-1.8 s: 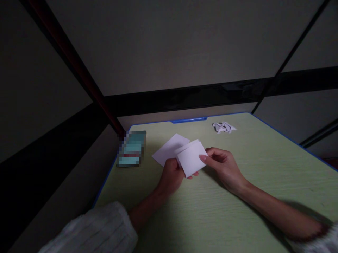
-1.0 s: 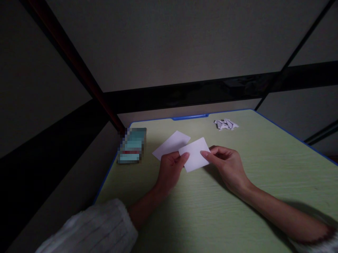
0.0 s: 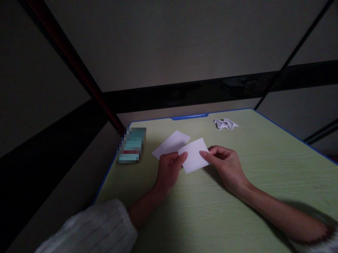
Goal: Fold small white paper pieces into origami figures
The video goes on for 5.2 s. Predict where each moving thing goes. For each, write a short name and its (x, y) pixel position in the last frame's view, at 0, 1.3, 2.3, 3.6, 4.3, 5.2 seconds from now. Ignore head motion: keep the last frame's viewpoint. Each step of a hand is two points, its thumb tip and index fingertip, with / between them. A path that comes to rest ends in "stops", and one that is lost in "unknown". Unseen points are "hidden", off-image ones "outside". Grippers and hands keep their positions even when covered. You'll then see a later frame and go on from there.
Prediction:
small square of white paper: (194, 155) (189, 148) (190, 149) (201, 184) (211, 193) (192, 184)
left hand: (188, 153)/(187, 166) (181, 147)/(185, 148) (181, 147)/(183, 148) (194, 162)/(194, 166) (195, 173)/(192, 180) (192, 164)/(188, 175)
right hand: (201, 152)/(208, 159) (202, 150)/(200, 155) (187, 165)/(190, 170) (201, 157)/(206, 163) (202, 168)/(209, 172) (194, 167)/(199, 176)

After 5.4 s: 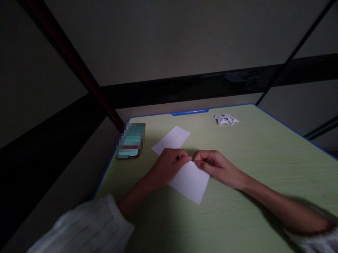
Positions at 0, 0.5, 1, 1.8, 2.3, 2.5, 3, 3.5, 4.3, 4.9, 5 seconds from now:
small square of white paper: (191, 180) (177, 157) (200, 183) (206, 165) (193, 147) (199, 149) (189, 152) (185, 151) (195, 163) (192, 154) (193, 156)
left hand: (190, 157)/(186, 168) (173, 140)/(171, 149) (195, 164)/(189, 174) (187, 151)/(187, 158) (181, 146)/(179, 154) (189, 155)/(186, 164) (182, 148)/(178, 157) (179, 147)/(176, 155) (189, 157)/(189, 157) (185, 151)/(187, 151) (185, 152)/(192, 151)
right hand: (195, 163)/(200, 171) (199, 149)/(198, 152) (194, 160)/(204, 170) (205, 142)/(213, 154) (200, 146)/(203, 154) (203, 143)/(206, 150) (203, 146)/(200, 139) (195, 162)/(193, 160) (197, 152)/(203, 153) (199, 152)/(198, 152) (202, 152)/(198, 149)

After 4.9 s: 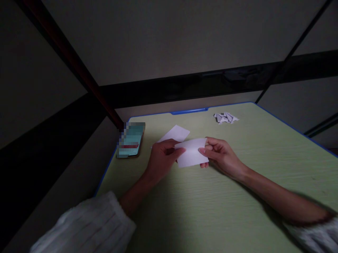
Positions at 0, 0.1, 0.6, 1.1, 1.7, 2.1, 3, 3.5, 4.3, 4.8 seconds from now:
small square of white paper: (192, 152) (193, 154) (199, 166) (196, 168) (195, 166) stops
left hand: (185, 149)/(187, 149) (185, 150)/(191, 149) (201, 171)/(196, 164) (205, 174)/(203, 181) (207, 170)/(205, 177) (208, 168)/(204, 178) (205, 166)/(205, 178) (206, 167)/(206, 179) (205, 166)/(205, 178) (207, 171)/(208, 180)
right hand: (199, 150)/(198, 150) (201, 150)/(198, 148) (203, 157)/(199, 167) (197, 152)/(191, 154) (204, 173)/(190, 149) (204, 169)/(190, 149) (202, 166)/(189, 155) (204, 166)/(190, 152) (193, 160)/(186, 151) (195, 161)/(189, 157)

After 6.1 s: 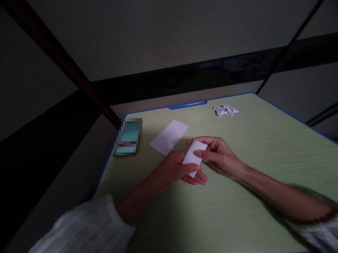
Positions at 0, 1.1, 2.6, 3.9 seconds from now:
small square of white paper: (194, 158) (195, 159) (194, 161) (189, 148)
left hand: (203, 167)/(204, 174) (204, 168)/(204, 178) (203, 169)/(202, 176) (183, 150)/(182, 152)
right hand: (194, 154)/(190, 147) (194, 156)/(194, 153) (191, 156)/(197, 155) (191, 150)/(195, 150)

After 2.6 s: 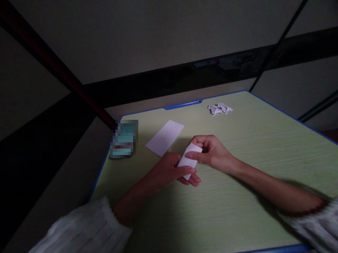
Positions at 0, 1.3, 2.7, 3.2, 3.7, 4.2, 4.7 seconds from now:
small square of white paper: (189, 161) (184, 148) (187, 152) (187, 153) (187, 153) (187, 153) (185, 143)
left hand: (198, 169)/(198, 176) (178, 150)/(177, 152) (183, 154)/(183, 156) (184, 156)/(184, 157) (184, 156)/(185, 158) (184, 157)/(185, 159) (180, 150)/(180, 151)
right hand: (186, 156)/(192, 155) (186, 150)/(190, 150) (184, 152)/(186, 155) (183, 146)/(186, 153) (183, 147)/(185, 153) (183, 148)/(185, 154) (186, 154)/(184, 141)

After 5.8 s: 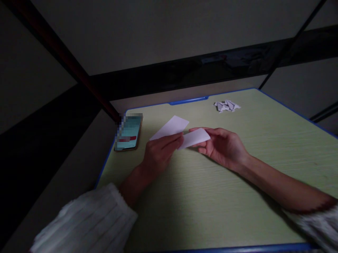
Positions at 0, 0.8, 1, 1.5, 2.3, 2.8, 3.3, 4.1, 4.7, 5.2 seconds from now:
small square of white paper: (193, 138) (195, 138) (194, 138) (194, 137) (195, 140) (195, 142) (195, 144) (189, 145) (188, 145) (189, 151)
left hand: (177, 146)/(186, 142) (184, 139)/(189, 134) (187, 142)/(187, 131) (185, 139)/(187, 130) (185, 140)/(187, 135) (186, 142)/(190, 140) (188, 145)/(193, 138) (185, 143)/(187, 141) (184, 144)/(185, 142) (188, 152)/(186, 153)
right hand: (201, 132)/(193, 131) (195, 138)/(200, 132) (196, 138)/(200, 132) (195, 137)/(200, 132) (198, 140)/(198, 131) (194, 142)/(197, 133) (193, 145)/(195, 137) (192, 145)/(198, 132) (195, 138)/(200, 142) (193, 141)/(197, 139)

